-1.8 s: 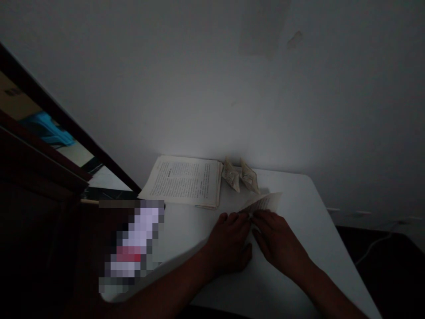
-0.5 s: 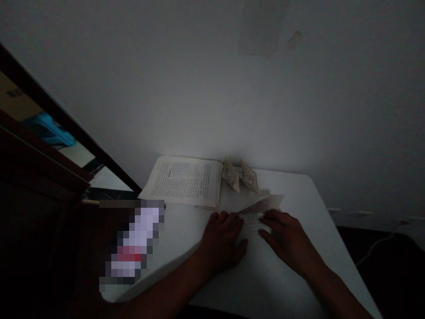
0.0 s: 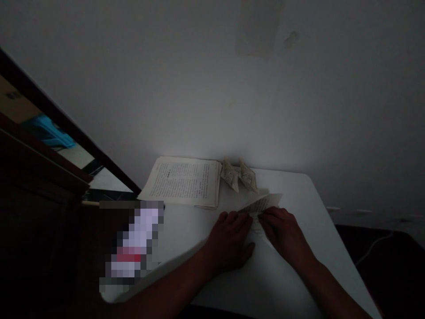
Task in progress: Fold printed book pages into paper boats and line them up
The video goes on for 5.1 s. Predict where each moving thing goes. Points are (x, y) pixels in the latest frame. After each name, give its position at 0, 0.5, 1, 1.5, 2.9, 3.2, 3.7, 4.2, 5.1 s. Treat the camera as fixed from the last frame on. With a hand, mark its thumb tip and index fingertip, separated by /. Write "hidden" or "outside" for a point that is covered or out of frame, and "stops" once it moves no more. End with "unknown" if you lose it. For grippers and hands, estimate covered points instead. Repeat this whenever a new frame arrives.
partly folded printed book page: (254, 219) (253, 220) (253, 219) (255, 219) (250, 222) (252, 222) (254, 225) stops
left hand: (254, 247)/(254, 222) (253, 251)/(253, 229) (239, 224)/(239, 212) (237, 214)/(239, 217) (244, 218)/(252, 209) (246, 219)/(257, 209) (252, 227)/(253, 225) (249, 236)/(248, 234) (252, 237)/(249, 234)
right hand: (261, 220)/(256, 217) (260, 221)/(258, 219) (261, 222)/(258, 219) (266, 226)/(262, 222) (258, 210)/(255, 205) (258, 213)/(252, 210) (260, 221)/(251, 218) (266, 247)/(259, 228) (272, 242)/(261, 231)

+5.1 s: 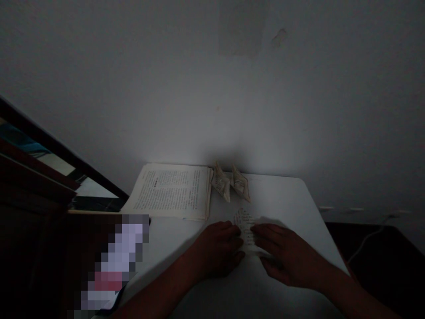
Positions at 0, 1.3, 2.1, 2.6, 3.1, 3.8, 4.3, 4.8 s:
partly folded printed book page: (247, 241) (245, 239) (244, 239) (246, 244) (245, 248) (243, 253) (242, 252) (241, 248)
left hand: (245, 254)/(242, 249) (240, 263)/(242, 245) (243, 249)/(243, 239) (239, 245)/(242, 239) (239, 243)/(241, 241) (241, 227)/(245, 227) stops
right hand: (266, 257)/(255, 245) (257, 257)/(250, 240) (253, 248)/(250, 236) (246, 221)/(243, 210) (246, 224)/(241, 216) (247, 225)/(245, 227) (246, 227)/(243, 229) (246, 227)/(241, 224)

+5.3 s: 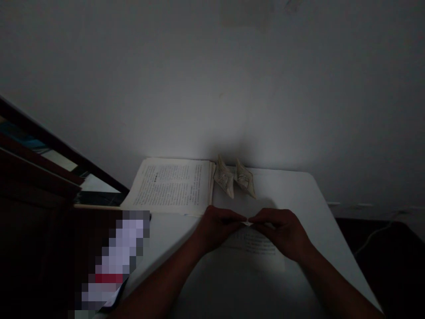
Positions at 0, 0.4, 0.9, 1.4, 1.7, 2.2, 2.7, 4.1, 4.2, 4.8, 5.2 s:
partly folded printed book page: (247, 244) (247, 241) (247, 243) (246, 241) (246, 240) (249, 238) (248, 232) stops
left hand: (242, 226)/(246, 221) (242, 225)/(245, 221) (243, 225)/(244, 223) (241, 224)/(242, 222) (239, 224)/(240, 223) (235, 221)/(236, 224) (230, 215)/(231, 218) (241, 250)/(244, 231) (240, 252)/(245, 230) (240, 263)/(245, 232) (246, 262)/(242, 239)
right hand: (252, 225)/(248, 225) (253, 226)/(249, 225) (252, 226)/(250, 225) (253, 225)/(251, 223) (256, 224)/(254, 224) (261, 224)/(259, 224) (263, 221)/(258, 220) (265, 228)/(263, 220) (265, 230)/(260, 219) (261, 259)/(250, 237) (261, 250)/(253, 241)

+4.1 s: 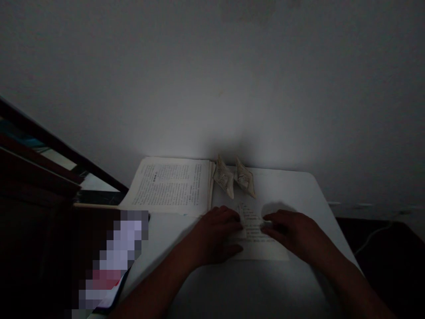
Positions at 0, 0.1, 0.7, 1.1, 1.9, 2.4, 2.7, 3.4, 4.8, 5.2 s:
partly folded printed book page: (249, 234) (249, 234) (247, 235) (246, 235) (242, 230) (240, 231) (239, 231) (236, 232) (242, 232) (244, 233)
left hand: (241, 251)/(244, 231) (240, 253)/(245, 230) (240, 264)/(245, 233) (246, 263)/(242, 240) (236, 242)/(232, 247) (233, 237)/(229, 238) (234, 234)/(226, 234) (224, 236)/(216, 231) (237, 239)/(235, 243) (242, 236)/(234, 239)
right hand: (266, 229)/(263, 220) (266, 231)/(261, 220) (261, 260)/(250, 238) (261, 251)/(253, 242) (248, 242)/(250, 247) (243, 236)/(246, 240) (244, 234)/(247, 236) (245, 236)/(248, 235) (246, 233)/(253, 230) (255, 235)/(260, 231)

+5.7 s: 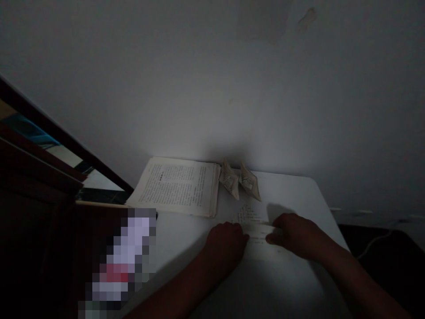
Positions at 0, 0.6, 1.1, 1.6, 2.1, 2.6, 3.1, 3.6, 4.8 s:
partly folded printed book page: (249, 234) (250, 233) (252, 234) (246, 229) (239, 235) (242, 231) (243, 230) (245, 225) (247, 215)
left hand: (247, 236)/(238, 239) (247, 236)/(237, 239) (253, 236)/(236, 234) (235, 238)/(221, 243) (212, 235)/(208, 249) (238, 268)/(246, 247) (243, 275)/(246, 240) (243, 268)/(246, 230) (244, 225)/(245, 204)
right hand: (271, 236)/(275, 232) (283, 238)/(293, 245) (268, 237)/(270, 245) (258, 235)/(265, 243) (256, 238)/(262, 243) (252, 259)/(247, 242) (256, 261)/(246, 241) (251, 252)/(246, 232) (251, 222)/(241, 204)

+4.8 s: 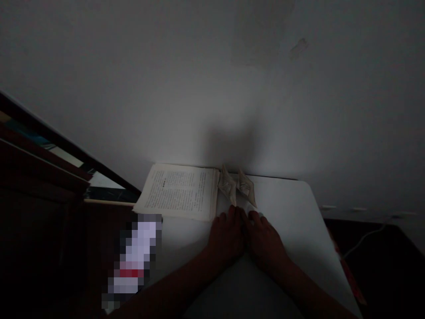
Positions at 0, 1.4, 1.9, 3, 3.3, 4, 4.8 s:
partly folded printed book page: (244, 220) (253, 249) (243, 237) (243, 238) (243, 240) (240, 235) (239, 235)
left hand: (241, 229)/(242, 210) (238, 254)/(245, 250) (240, 248)/(241, 249) (233, 274)/(237, 270) (234, 270)/(234, 271) (232, 265)/(230, 269) (230, 263)/(227, 260)
right hand: (247, 226)/(238, 210) (268, 237)/(259, 228) (264, 243)/(260, 241) (255, 238)/(257, 231) (250, 250)/(245, 244) (240, 257)/(237, 258) (242, 265)/(237, 255)

